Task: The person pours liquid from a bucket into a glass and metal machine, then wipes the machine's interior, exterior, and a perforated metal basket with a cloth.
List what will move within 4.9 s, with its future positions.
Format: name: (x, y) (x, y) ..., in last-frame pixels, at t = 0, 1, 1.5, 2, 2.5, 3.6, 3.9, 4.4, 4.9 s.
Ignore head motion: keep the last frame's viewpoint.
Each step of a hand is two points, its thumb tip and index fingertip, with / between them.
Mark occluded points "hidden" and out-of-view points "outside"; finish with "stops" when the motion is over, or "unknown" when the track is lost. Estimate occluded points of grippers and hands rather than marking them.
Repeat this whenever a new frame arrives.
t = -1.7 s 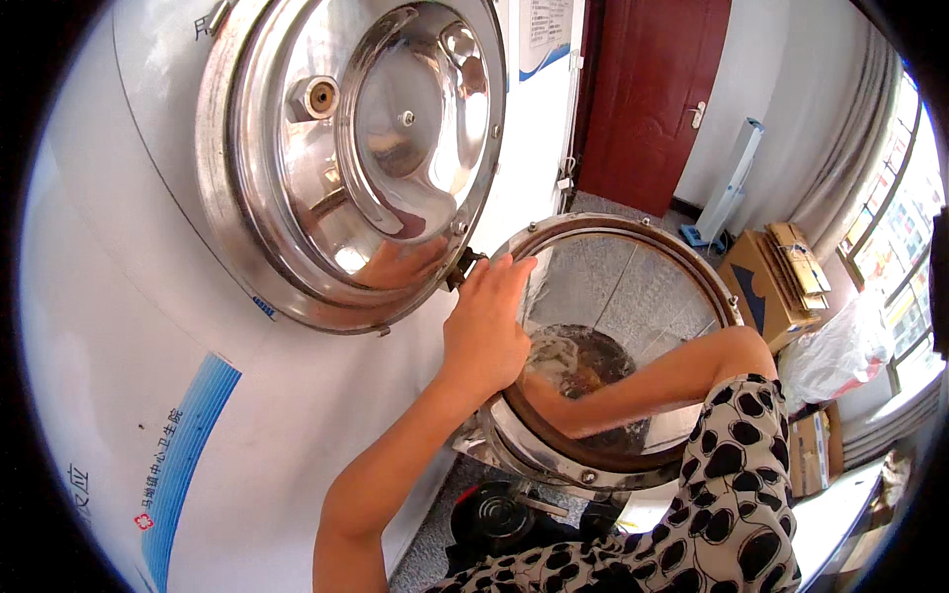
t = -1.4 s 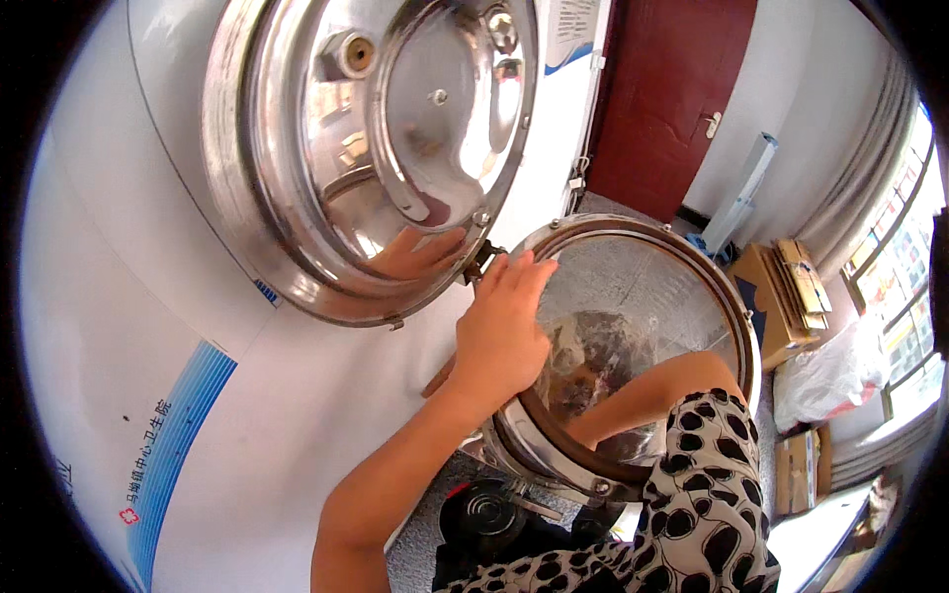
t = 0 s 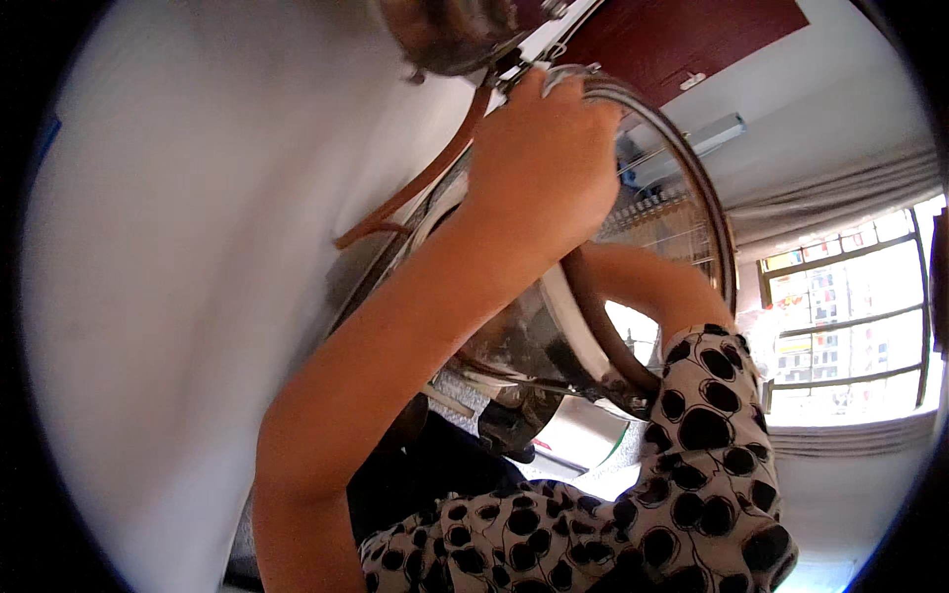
gray-beige cleaning cloth: hidden hidden hidden hidden hidden hidden (601, 159) (550, 248) (632, 217)
left hand: (569, 145)/(597, 117) (595, 151)/(596, 131) (593, 158)/(587, 133) (593, 159)/(584, 141) (585, 156)/(584, 139) (547, 146)/(576, 129) (545, 143)/(580, 125) (560, 145)/(584, 112) (554, 144)/(594, 129)
right hand: (539, 238)/(543, 243) (687, 317)/(690, 312) (595, 176)/(588, 166) (614, 293)/(605, 286) (650, 302)/(643, 300) (508, 191)/(495, 192) (615, 117)/(601, 117) (547, 307)/(530, 298) (695, 194)/(683, 178)

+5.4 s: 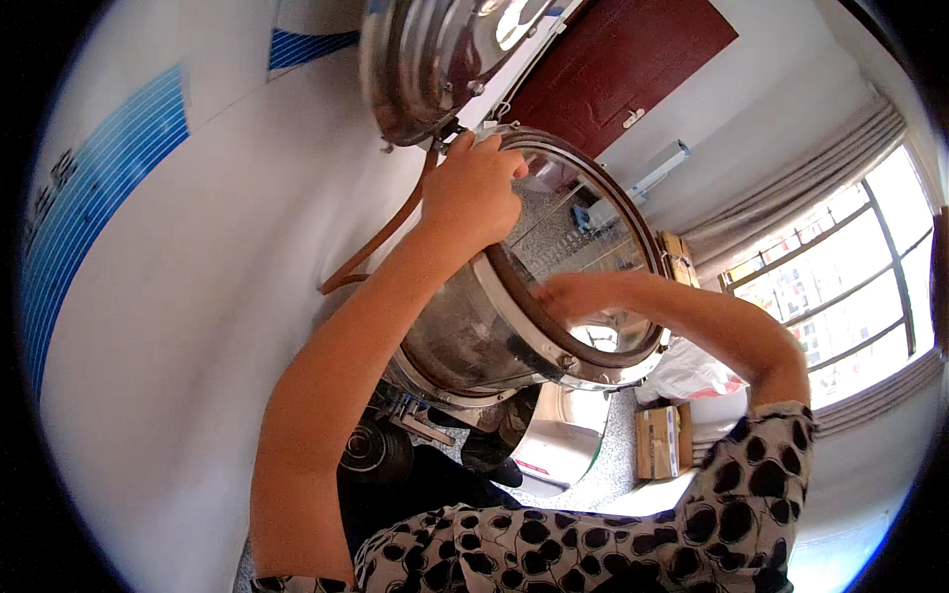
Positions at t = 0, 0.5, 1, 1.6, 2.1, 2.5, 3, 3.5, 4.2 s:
gray-beige cleaning cloth: (568, 246) (562, 247) (556, 248) (602, 181) (653, 183) (610, 177) (578, 183) (654, 160) (596, 206)
left hand: (486, 187)/(514, 172) (483, 197)/(507, 175) (534, 221)/(556, 153) (607, 167)/(596, 149) (700, 190)/(692, 144) (601, 121)/(599, 165) (588, 161)/(583, 163) (682, 126)/(664, 86) (618, 150)/(615, 157)
right hand: (544, 314)/(542, 319) (502, 289)/(500, 281) (602, 217)/(586, 204) (688, 192)/(679, 185) (645, 183)/(613, 168) (663, 157)/(632, 143) (574, 219)/(586, 178) (654, 190)/(600, 196) (668, 168)/(625, 156)

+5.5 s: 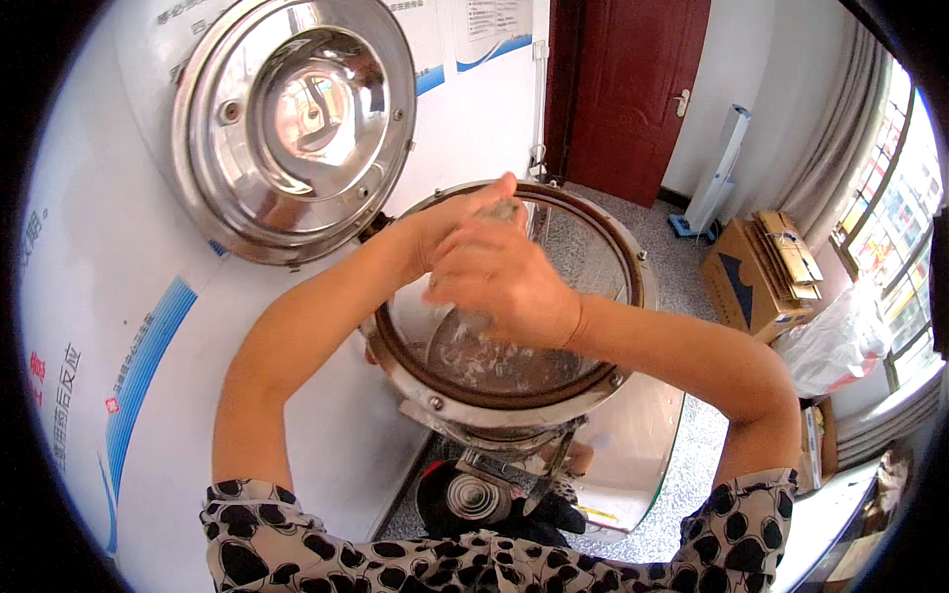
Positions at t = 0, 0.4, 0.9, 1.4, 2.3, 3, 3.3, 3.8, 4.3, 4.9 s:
gray-beige cleaning cloth: (497, 219) (517, 271) (475, 259) (676, 553) hidden hidden hidden hidden hidden hidden
left hand: (507, 177)/(517, 219) (543, 263)/(517, 272) (539, 192)/(536, 211) outside unknown
right hand: (472, 303)/(448, 288) (475, 349)/(476, 338) (477, 299)/(474, 287) (735, 512)/(720, 490) unknown

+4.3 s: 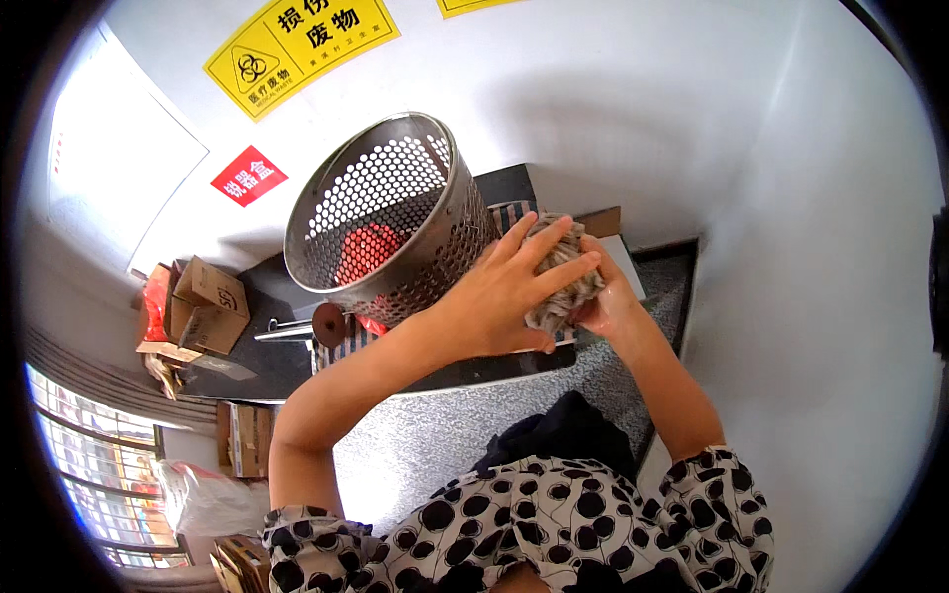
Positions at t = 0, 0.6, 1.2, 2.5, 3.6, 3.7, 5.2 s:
gray-beige cleaning cloth: (564, 274) (600, 232) (465, 99) (492, 252) (497, 231) (493, 217) (497, 210)
perforated metal basket: (389, 222) (389, 222) (409, 229) (390, 245) (393, 253) (390, 257) (398, 243)
left hand: (542, 326)/(584, 258) (575, 233)/(595, 187) (456, 196)/(433, 180) (411, 253)/(393, 258) (392, 297)/(375, 271) (384, 305)/(369, 271) (449, 231)/(427, 219)
right hand: (593, 233)/(554, 237) (618, 252)/(558, 248) (484, 121)/(462, 131) (496, 266)/(494, 247) (504, 227)/(497, 217) (505, 210)/(498, 200) (490, 186)/(480, 195)

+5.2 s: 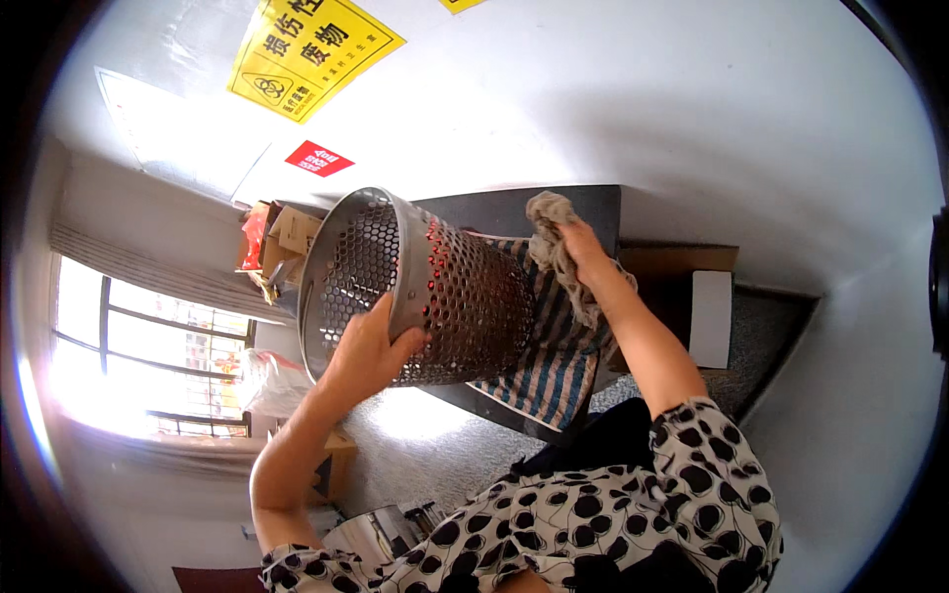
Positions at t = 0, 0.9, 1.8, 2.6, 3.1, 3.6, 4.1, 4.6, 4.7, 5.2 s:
gray-beige cleaning cloth: (556, 245) (505, 253) (528, 219) (543, 279) (387, 213) (516, 271) (531, 350) (396, 464) (386, 467) (373, 537)
perforated metal basket: (412, 292) (414, 330) (409, 279) (402, 292) (392, 317) (394, 282) (421, 272) (378, 338) (378, 338) hidden
left hand: (419, 333)/(408, 308) (391, 420)/(387, 402) (350, 372)/(357, 352) (413, 349)/(399, 303) (395, 363)/(382, 360) (416, 314)/(408, 313) (431, 226)/(432, 232) (282, 442)/(275, 418) (310, 470)/(308, 453) (378, 545)/(377, 542)
right hand: (550, 217)/(544, 220) (503, 239)/(506, 239) (541, 175)/(513, 186) (543, 310)/(532, 278) (402, 219)/(405, 212) (518, 257)/(519, 256) (528, 333)/(533, 318) (385, 452)/(386, 454) (377, 449)/(374, 461) (358, 529)/(364, 526)

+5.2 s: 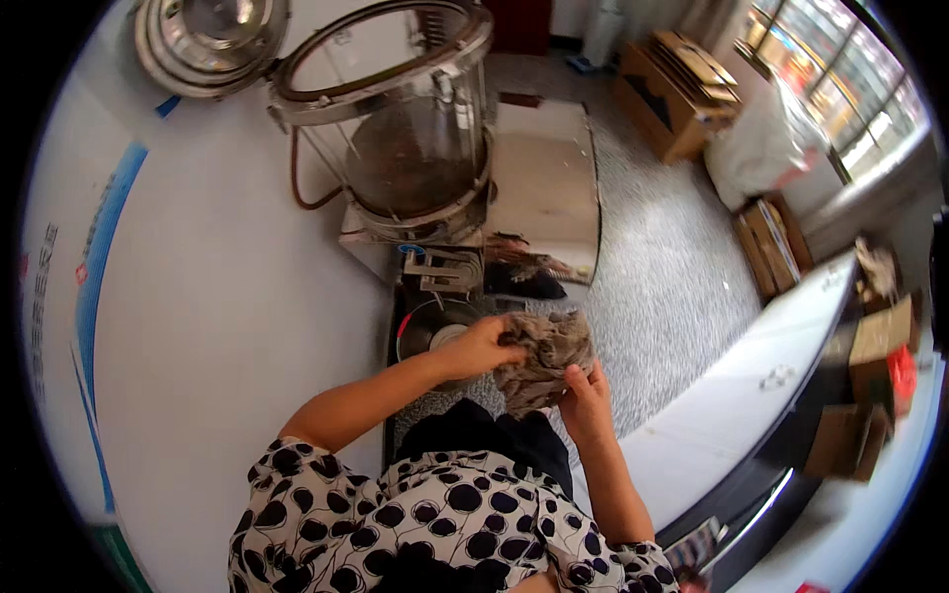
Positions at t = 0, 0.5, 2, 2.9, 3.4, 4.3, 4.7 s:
gray-beige cleaning cloth: (543, 359) outside (375, 14) outside (376, 42) (361, 2) (348, 5)
left hand: (524, 357)/(534, 331) outside outside outside (377, 16)/(378, 16) outside (376, 19)/(376, 4)
right hand: (572, 366)/(572, 343) outside outside outside (360, 52)/(364, 14) outside (336, 8)/outside

